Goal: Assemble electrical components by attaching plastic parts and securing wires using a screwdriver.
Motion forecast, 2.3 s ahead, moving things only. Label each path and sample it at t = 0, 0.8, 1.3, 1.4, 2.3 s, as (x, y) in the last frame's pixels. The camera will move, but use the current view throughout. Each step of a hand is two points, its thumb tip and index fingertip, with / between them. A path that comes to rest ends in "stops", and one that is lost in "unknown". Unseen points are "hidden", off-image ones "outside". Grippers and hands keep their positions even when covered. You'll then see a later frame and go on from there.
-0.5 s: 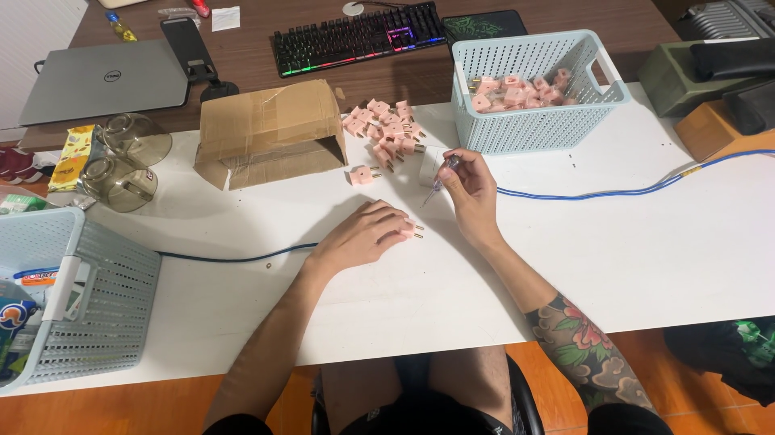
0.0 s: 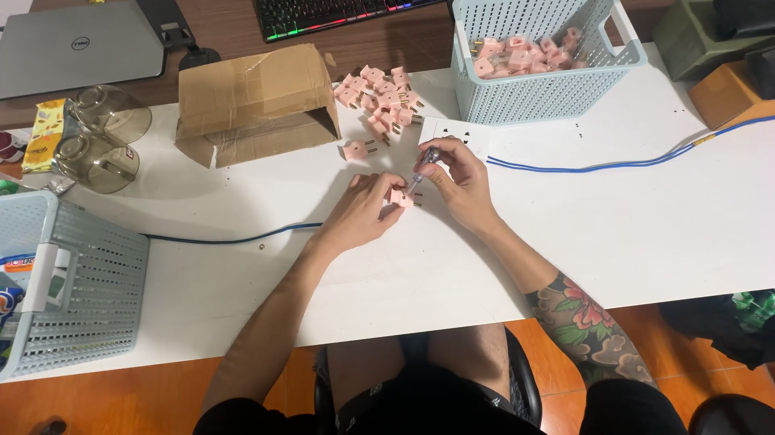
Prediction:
right hand: (421, 166)/(420, 145) (420, 172)/(412, 154) (417, 173)/(408, 151) (418, 173)/(412, 143) (406, 178)/(399, 157)

